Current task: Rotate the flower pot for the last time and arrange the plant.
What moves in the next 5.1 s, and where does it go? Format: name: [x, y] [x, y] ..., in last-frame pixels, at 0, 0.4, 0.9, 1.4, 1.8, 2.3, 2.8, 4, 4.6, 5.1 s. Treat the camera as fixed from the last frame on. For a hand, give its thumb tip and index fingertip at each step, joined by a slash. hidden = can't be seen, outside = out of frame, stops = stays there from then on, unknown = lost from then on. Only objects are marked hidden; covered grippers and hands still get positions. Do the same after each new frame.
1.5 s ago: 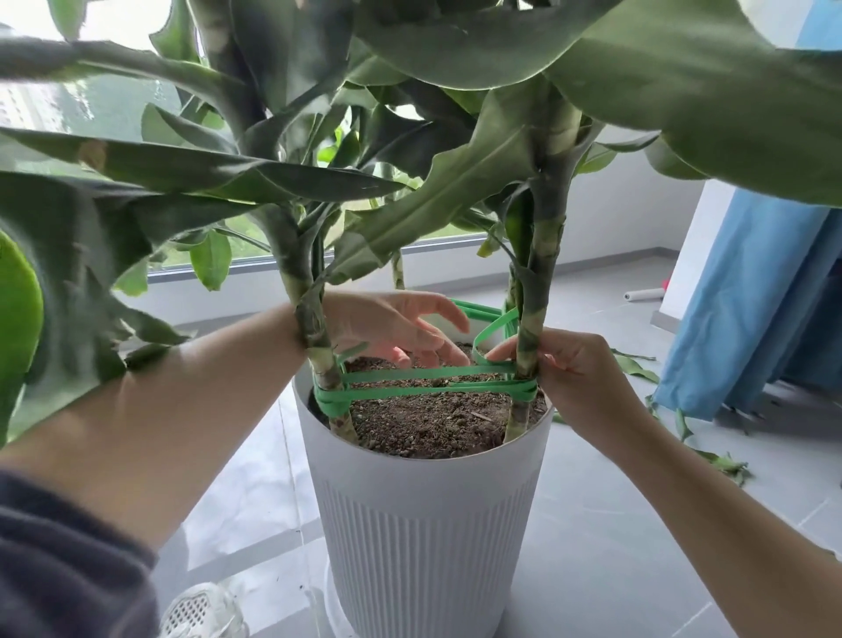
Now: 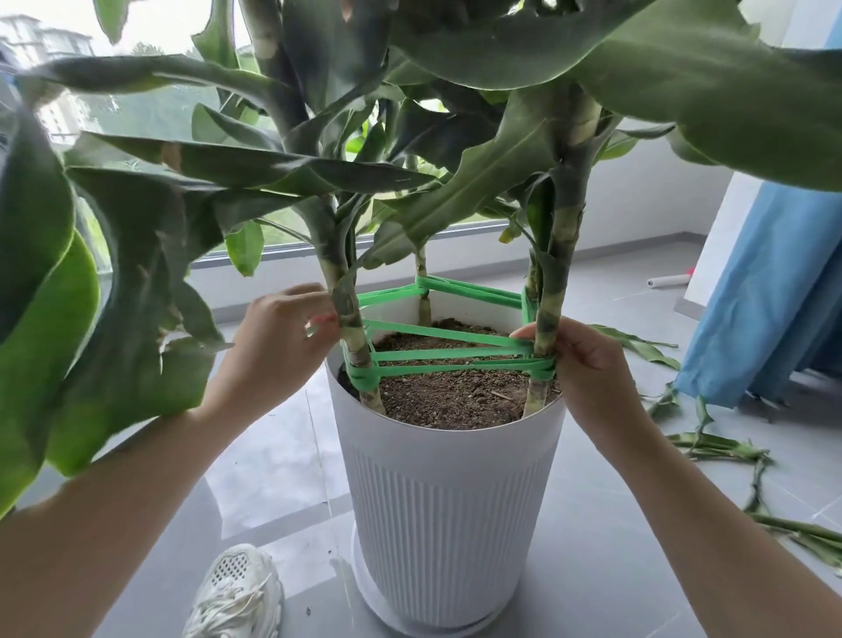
green plant tie ribbon: [447, 345] [445, 355] [447, 357] [450, 358] [452, 357] [453, 357] [454, 357] [450, 359] stops
left hand: [343, 317]/[352, 321] [348, 349]/[346, 357] [345, 362]/[338, 383] [365, 368]/[358, 394] [383, 380]/[382, 396] [391, 375]/[387, 396] [402, 368]/[394, 392] [370, 346]/[373, 347] [372, 358]/[383, 366] [336, 335]/[364, 327]
right hand: [550, 347]/[518, 338] [550, 349]/[516, 342] [551, 349]/[519, 340] [547, 347]/[519, 338] [549, 345]/[518, 339] [547, 342]/[518, 338] [547, 342]/[518, 338] [538, 354]/[515, 350] [538, 349]/[518, 343] [563, 327]/[527, 305]

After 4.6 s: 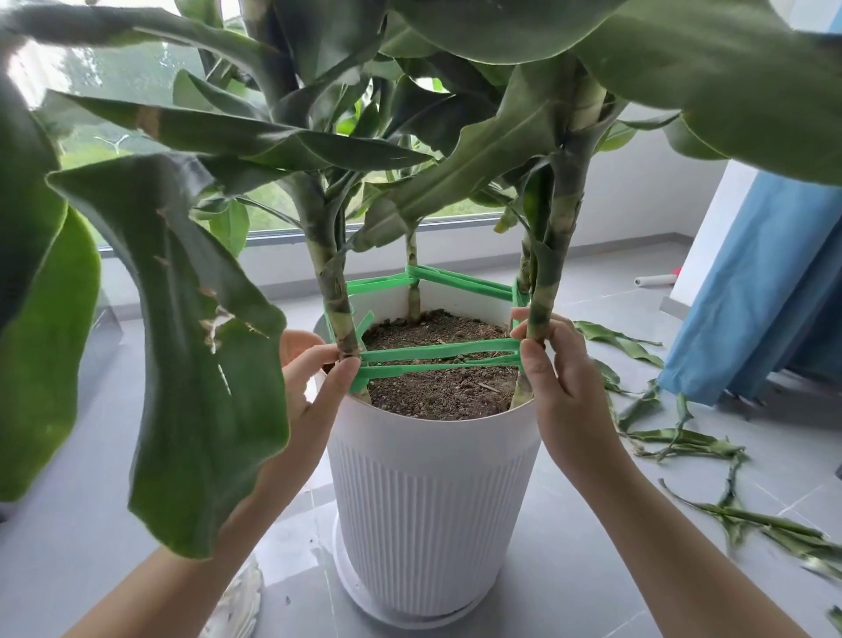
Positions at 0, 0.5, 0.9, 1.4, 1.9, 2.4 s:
left hand: [358, 345]/[369, 354] [322, 321]/[351, 314] [328, 316]/[349, 309] [334, 317]/[356, 302] [348, 330]/[370, 302] [398, 430]/[339, 363]
right hand: [527, 341]/[508, 334] [553, 320]/[518, 297] [542, 321]/[512, 289] [548, 319]/[503, 294] [536, 319]/[509, 291] [530, 381]/[548, 330]

